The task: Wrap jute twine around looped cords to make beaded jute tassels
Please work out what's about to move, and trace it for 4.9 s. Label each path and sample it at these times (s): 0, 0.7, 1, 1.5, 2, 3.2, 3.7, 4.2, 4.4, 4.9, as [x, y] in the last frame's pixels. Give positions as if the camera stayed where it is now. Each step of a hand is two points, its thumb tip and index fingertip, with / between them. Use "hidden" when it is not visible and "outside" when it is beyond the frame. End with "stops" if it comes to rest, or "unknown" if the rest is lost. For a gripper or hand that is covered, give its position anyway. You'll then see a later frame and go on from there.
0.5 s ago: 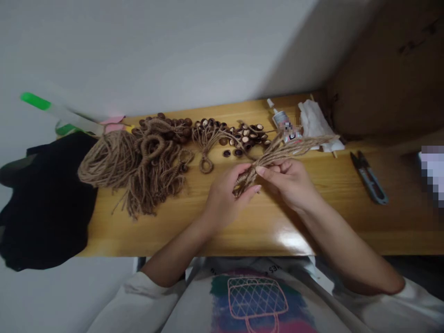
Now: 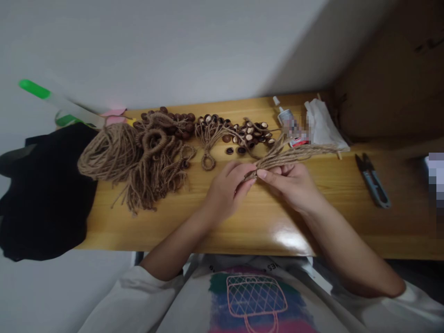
looped jute cord tassel: [258, 168] [252, 171] [254, 172] [254, 176] [253, 167] [251, 174] [251, 170] stops
left hand: [253, 179]/[257, 171] [250, 181]/[250, 175] [256, 179]/[249, 169] [252, 179]/[255, 161] [259, 187]/[252, 170] [259, 183]/[250, 175] [256, 177]/[253, 171] [254, 173]/[247, 169] [253, 172]/[249, 171] [250, 168]/[251, 170]
right hand: [257, 172]/[286, 185] [253, 174]/[270, 187] [255, 176]/[258, 179] [260, 176]/[263, 181] [253, 170]/[260, 181] [253, 173]/[257, 179] [252, 172]/[256, 177] [250, 173]/[251, 176] stops

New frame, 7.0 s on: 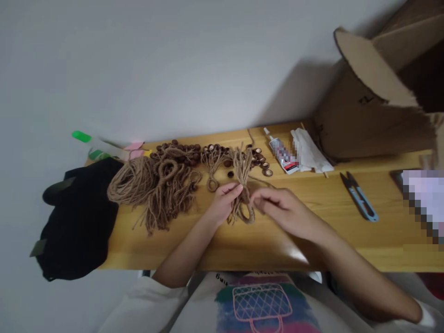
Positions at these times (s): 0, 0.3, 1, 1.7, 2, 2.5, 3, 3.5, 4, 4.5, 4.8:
looped jute cord tassel: [243, 184] [248, 184] [253, 186] [243, 186] [240, 184] [236, 183] [232, 186] [228, 181] [235, 184] [239, 186] [240, 190]
left hand: [247, 187]/[247, 191] [251, 186]/[250, 187] [257, 191]/[258, 193] [245, 185]/[246, 187] [242, 181]/[245, 183] [237, 177]/[241, 180] [230, 179]/[234, 183] [229, 175]/[232, 178] [237, 180]/[238, 183] [241, 183]/[243, 190] [241, 188]/[246, 190]
right hand: [255, 197]/[253, 206] [258, 188]/[254, 189] [259, 188]/[257, 188] [253, 190]/[256, 187] [250, 193]/[252, 191] [252, 197]/[245, 200] [250, 205]/[242, 204] [248, 201]/[244, 204] [250, 191]/[250, 192] [250, 186]/[251, 194] [249, 189]/[250, 196]

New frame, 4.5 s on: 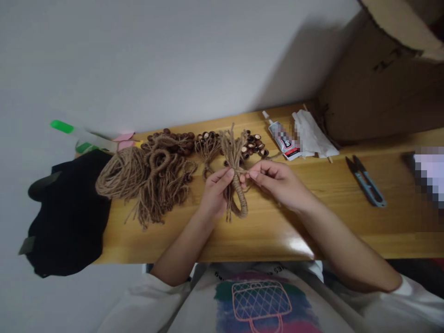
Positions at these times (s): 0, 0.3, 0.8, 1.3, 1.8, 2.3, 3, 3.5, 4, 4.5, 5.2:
looped jute cord tassel: [235, 174] [236, 178] [242, 179] [246, 180] [249, 179] [241, 180] [241, 182] [246, 176] [249, 177] [248, 178] [243, 175]
left hand: [238, 170]/[241, 178] [237, 175]/[243, 178] [244, 178]/[250, 180] [251, 179]/[252, 184] [255, 182]/[256, 186] [243, 176]/[245, 185] [243, 180]/[249, 187] [251, 185]/[251, 179] [257, 188]/[254, 196] [249, 185]/[252, 195] [256, 172]/[252, 173]
right hand: [247, 173]/[249, 182] [246, 176]/[248, 184] [246, 181]/[251, 181] [248, 171]/[253, 181] [251, 164]/[252, 179] [244, 176]/[246, 177] [245, 183]/[246, 185] [244, 178]/[259, 183] [248, 177]/[255, 182] [252, 174]/[255, 181] [245, 182]/[250, 189]

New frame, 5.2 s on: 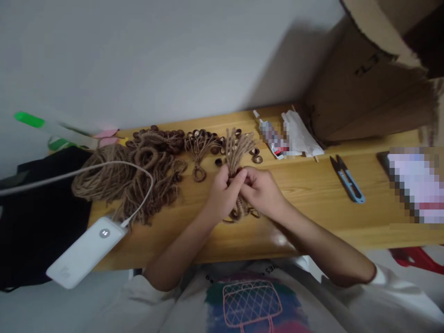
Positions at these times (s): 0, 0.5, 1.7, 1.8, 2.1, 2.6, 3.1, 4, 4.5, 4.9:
looped jute cord tassel: [233, 174] [228, 168] [236, 171] [236, 171] [230, 170] [191, 151] [209, 160] [238, 177] [242, 175] [244, 178]
left hand: [246, 171]/[242, 172] [234, 168]/[234, 179] [237, 171]/[235, 177] [237, 172]/[234, 177] [233, 167]/[228, 174] [189, 146]/[189, 154] [214, 154]/[211, 166] [238, 177]/[243, 175] [243, 178]/[243, 178] [245, 182]/[243, 181]
right hand: [234, 181]/[240, 187] [232, 189]/[238, 200] [237, 172]/[244, 183] [237, 173]/[243, 184] [249, 152]/[241, 171] [259, 155]/[255, 162] [254, 155]/[250, 165] [244, 174]/[246, 176] [244, 175]/[248, 177] [251, 179]/[251, 178]

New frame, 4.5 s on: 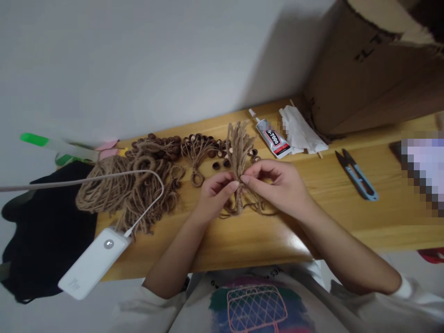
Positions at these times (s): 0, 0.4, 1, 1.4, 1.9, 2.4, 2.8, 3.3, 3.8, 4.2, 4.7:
looped jute cord tassel: [239, 179] [242, 182] [228, 177] [221, 171] [220, 170] [224, 172] [227, 175] [225, 175] [223, 178] [232, 182] [237, 182]
left hand: [239, 183]/[241, 182] [243, 187]/[241, 185] [230, 176]/[231, 179] [222, 170]/[225, 171] [222, 169]/[220, 169] [227, 173]/[227, 172] [230, 174]/[230, 176] [227, 176]/[227, 175] [225, 179]/[227, 176] [234, 182]/[238, 185] [241, 184]/[242, 186]
right hand: [240, 180]/[245, 181] [248, 183]/[249, 182] [246, 182]/[249, 179] [237, 182]/[240, 180] [238, 180]/[241, 177] [239, 194]/[240, 191] [236, 183]/[240, 186] [243, 170]/[248, 177] [238, 178]/[246, 185] [236, 182]/[241, 187] [241, 183]/[242, 182]

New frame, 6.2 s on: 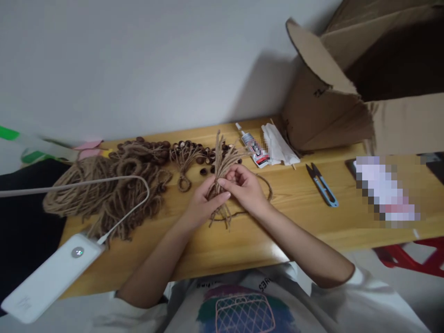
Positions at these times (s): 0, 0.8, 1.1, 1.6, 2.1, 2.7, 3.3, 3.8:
left hand: [233, 195]/[230, 178] [227, 198]/[229, 176] [215, 182]/[212, 185] [217, 187]/[218, 190] [214, 182]/[214, 194] [221, 184]/[222, 181] [220, 180]/[215, 191] [217, 178]/[214, 190]
right hand: [215, 182]/[228, 177] [219, 185]/[223, 194] [218, 186]/[227, 189] [220, 182]/[227, 188] [223, 181]/[229, 186] [219, 182]/[227, 186] [219, 182]/[231, 192] [219, 180]/[228, 191]

